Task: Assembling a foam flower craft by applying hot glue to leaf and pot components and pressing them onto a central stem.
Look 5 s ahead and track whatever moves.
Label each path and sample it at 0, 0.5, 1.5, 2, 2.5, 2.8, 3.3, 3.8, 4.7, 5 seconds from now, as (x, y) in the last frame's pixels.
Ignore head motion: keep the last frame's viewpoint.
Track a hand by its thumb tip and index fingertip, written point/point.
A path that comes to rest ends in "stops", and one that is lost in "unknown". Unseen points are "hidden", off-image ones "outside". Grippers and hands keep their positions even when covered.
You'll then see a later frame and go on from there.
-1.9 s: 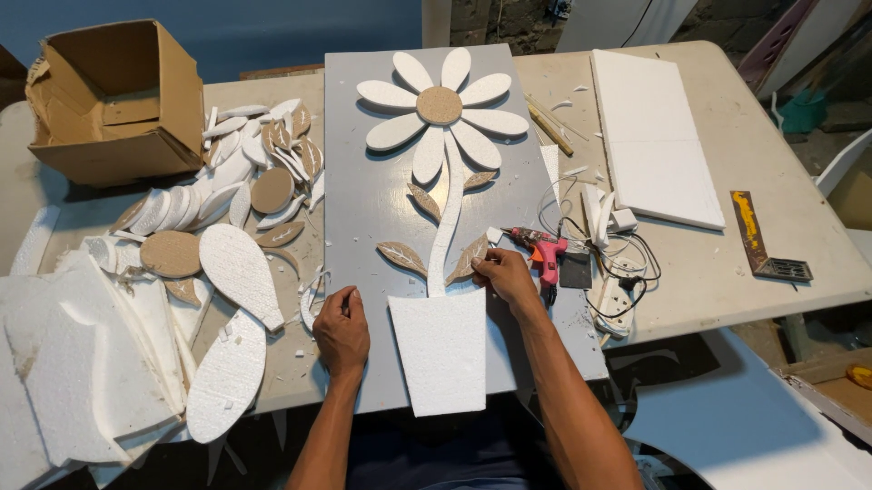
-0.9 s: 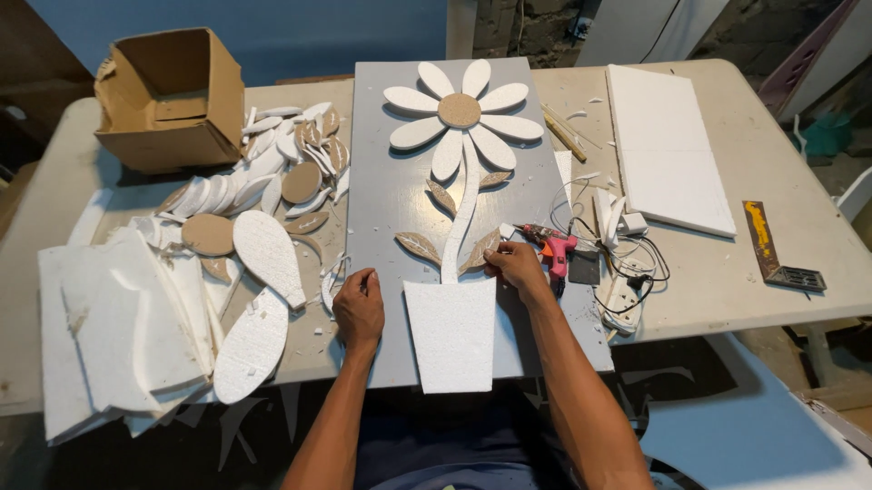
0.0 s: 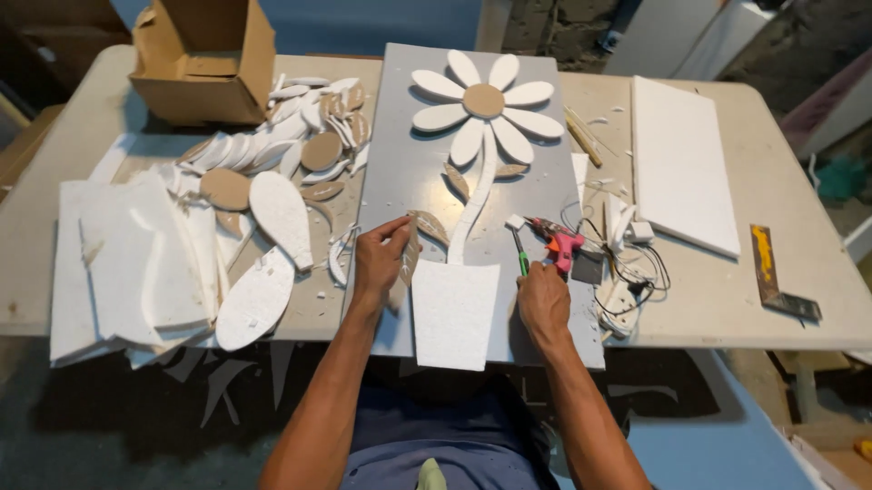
brown veined foam leaf: (407, 260) (433, 233) (400, 223) (487, 236) (487, 238) (487, 236) (487, 239) (487, 241) (458, 224) (467, 222)
green-handled knife: (522, 257) (467, 237) (501, 228) (519, 240) (539, 254) stops
pink hot glue gun: (560, 241) (560, 241) (560, 241) (560, 241) (560, 241) (560, 241) (560, 241) (560, 241) (567, 240) (589, 242)
left hand: (410, 232)/(410, 220) (436, 224)/(436, 220) (395, 201)/(384, 189) (468, 236)/(454, 227) (455, 268)/(458, 266) (454, 268)/(459, 266) (455, 268)/(460, 266) (455, 268)/(459, 266) (468, 224)/(467, 233) (472, 216)/(474, 227)
right hand: (523, 281)/(532, 280) (466, 261)/(463, 245) (502, 245)/(498, 234) (497, 232)/(510, 218) (490, 235)/(500, 216) (485, 238)/(505, 217) (487, 239)/(504, 219) (490, 242)/(512, 228) (559, 247)/(576, 243) (563, 265)/(582, 241)

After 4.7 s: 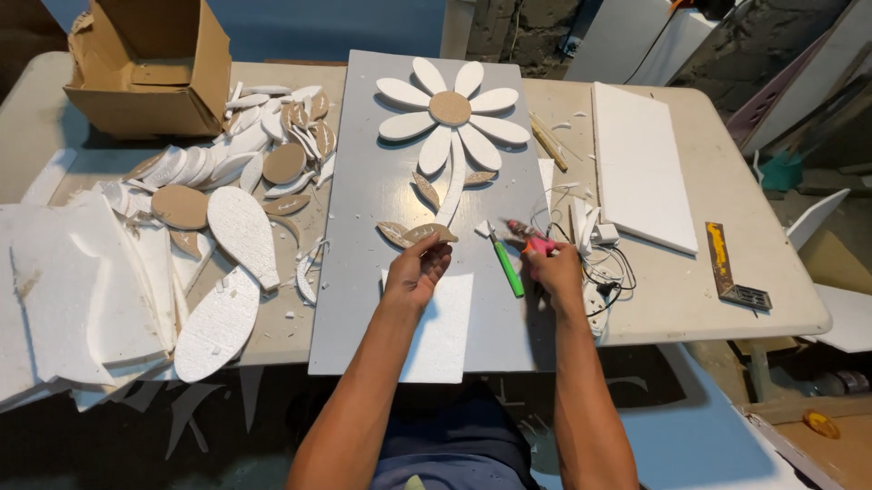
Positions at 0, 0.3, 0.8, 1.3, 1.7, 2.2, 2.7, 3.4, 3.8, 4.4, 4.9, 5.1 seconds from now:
brown veined foam leaf: (429, 234) (438, 232) (457, 234) (458, 232) (441, 220) (446, 224) (440, 196) (461, 245) stops
pink hot glue gun: (537, 244) (558, 248) (546, 253) (547, 251) (547, 238) (538, 237) (519, 247) (521, 259) stops
left hand: (439, 234)/(438, 242) (443, 226)/(445, 237) (463, 224)/(463, 236) (466, 225)/(466, 235) (448, 210)/(449, 221) (454, 216)/(455, 227) (441, 198)/(436, 186) (426, 281)/(428, 275) stops
right hand: (529, 252)/(546, 246) (534, 272)/(551, 247) (536, 258)/(524, 270) (536, 262)/(531, 273) (541, 243)/(532, 250) (528, 246)/(525, 258) (535, 257)/(533, 226) (456, 255)/(461, 256) (457, 253)/(465, 246) (459, 257)/(460, 251) (449, 259)/(462, 257) (453, 259)/(476, 244)

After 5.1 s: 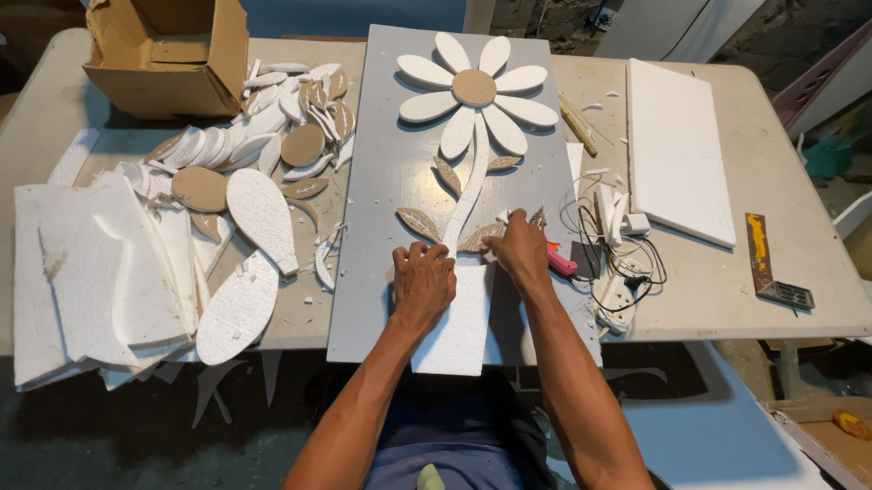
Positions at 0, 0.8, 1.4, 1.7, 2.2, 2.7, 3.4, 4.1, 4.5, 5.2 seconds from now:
left hand: (449, 270)/(454, 269) (451, 271)/(454, 270) (449, 268)/(454, 267) (449, 268)/(452, 268) (450, 270)/(455, 269) (458, 251)/(453, 246) (461, 250)/(456, 247) (460, 249)/(460, 252) (457, 249)/(460, 253) (458, 280)/(454, 264)
right hand: (477, 247)/(501, 232) (467, 251)/(467, 252) (506, 237)/(520, 232) (487, 240)/(503, 244) (493, 248)/(492, 250) (489, 251)/(492, 248) (491, 248)/(488, 244) (491, 248)/(489, 247) (491, 248)/(488, 248) (485, 255)/(473, 243)

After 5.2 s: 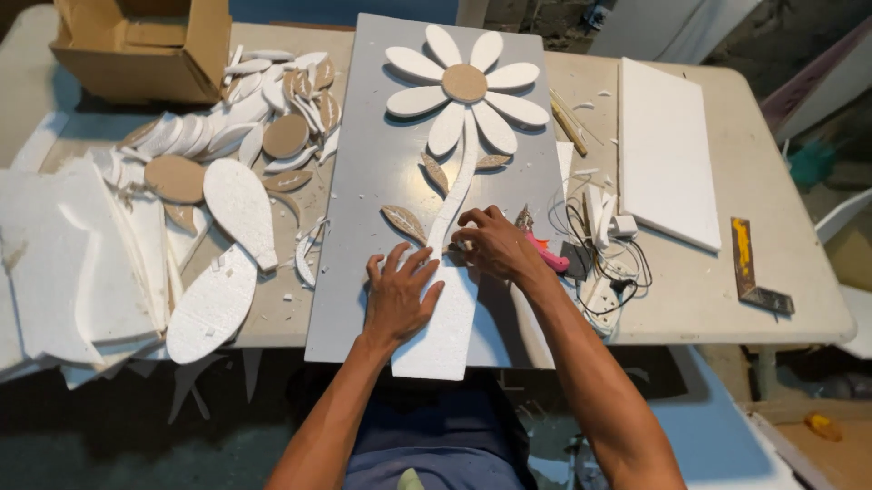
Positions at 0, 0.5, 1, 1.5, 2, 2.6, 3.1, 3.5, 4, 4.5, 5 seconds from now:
white foam flower with stem and pot: (454, 200) (454, 200) (454, 200) (454, 200) (454, 200) (446, 175) (461, 164) (468, 169) (469, 165) (461, 171) (459, 182)
brown veined foam leaf: (467, 242) (466, 241) (465, 239) (463, 238) (464, 244) (464, 219) (479, 212) (489, 212) (489, 212) (483, 211) (479, 223)
left hand: (441, 281)/(438, 264) (443, 278)/(439, 263) (442, 277)/(438, 263) (443, 275)/(438, 260) (385, 270)/(382, 265) (415, 279)/(400, 266) (425, 271)/(419, 242) (435, 273)/(431, 245) (433, 271)/(428, 243) (435, 263)/(428, 243) (429, 269)/(428, 240)
right hand: (470, 256)/(459, 244) (455, 257)/(452, 253) (459, 258)/(455, 249) (459, 244)/(451, 228) (463, 303)/(482, 299) (453, 303)/(461, 283) (491, 242)/(479, 233) (471, 225)/(477, 223) (471, 221)/(474, 223) (458, 255)/(460, 248) (456, 265)/(458, 259)

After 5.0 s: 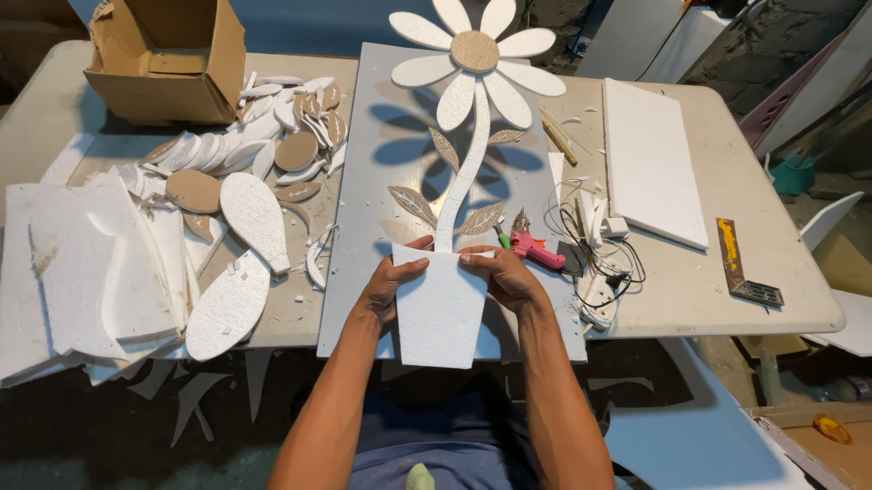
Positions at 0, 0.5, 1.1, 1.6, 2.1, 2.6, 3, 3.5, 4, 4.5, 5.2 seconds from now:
white foam flower with stem and pot: (459, 186) (457, 185) (454, 187) (460, 187) (456, 186) (459, 182) (458, 187) (458, 186) (455, 199) stops
left hand: (435, 261)/(433, 237) (436, 267)/(431, 238) (439, 264)/(436, 249) (439, 262)/(435, 248) (438, 261)/(436, 243) (438, 263)/(436, 243) (440, 266)/(437, 244) (440, 266)/(436, 246) (434, 265)/(428, 252) (428, 268)/(421, 267) (432, 268)/(422, 265)

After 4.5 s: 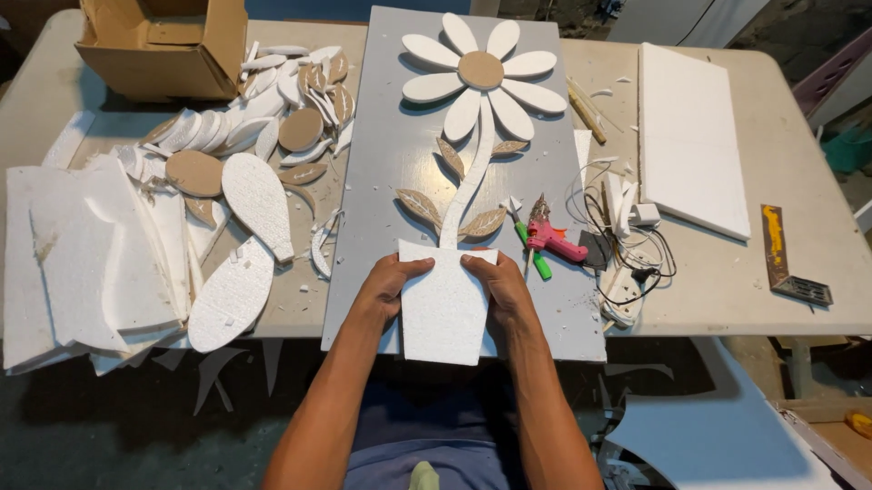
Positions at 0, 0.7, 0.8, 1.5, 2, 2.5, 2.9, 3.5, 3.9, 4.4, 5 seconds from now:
white foam flower with stem and pot: (467, 191) (467, 191) (467, 190) (466, 190) (467, 191) (463, 171) (463, 165) (491, 169) stops
brown veined foam leaf: (482, 225) (483, 223) (483, 224) (482, 225) (482, 226) (477, 207) (460, 205) stops
green-handled knife: (530, 246) (530, 246) (530, 246) (530, 246) (530, 246) (523, 232) (525, 234) (521, 260) (487, 230) (480, 192) (459, 186)
left hand: (437, 261)/(430, 257) (441, 260)/(431, 256) (440, 261)/(430, 257) (443, 267)/(433, 252) (442, 263)/(432, 254) (434, 241)/(423, 228) (405, 221)/(403, 199) (409, 169)/(390, 126) (444, 240)/(423, 198) (405, 232)/(410, 199) (410, 233)/(412, 202)
right hand: (456, 258)/(467, 253) (454, 258)/(467, 252) (456, 259)/(468, 253) (455, 261)/(467, 256) (458, 259)/(466, 259) (504, 247)/(513, 238) (529, 256)/(535, 257) (528, 280)/(530, 280) (479, 241)/(476, 239) (475, 213)/(465, 209) (454, 206)/(446, 199)

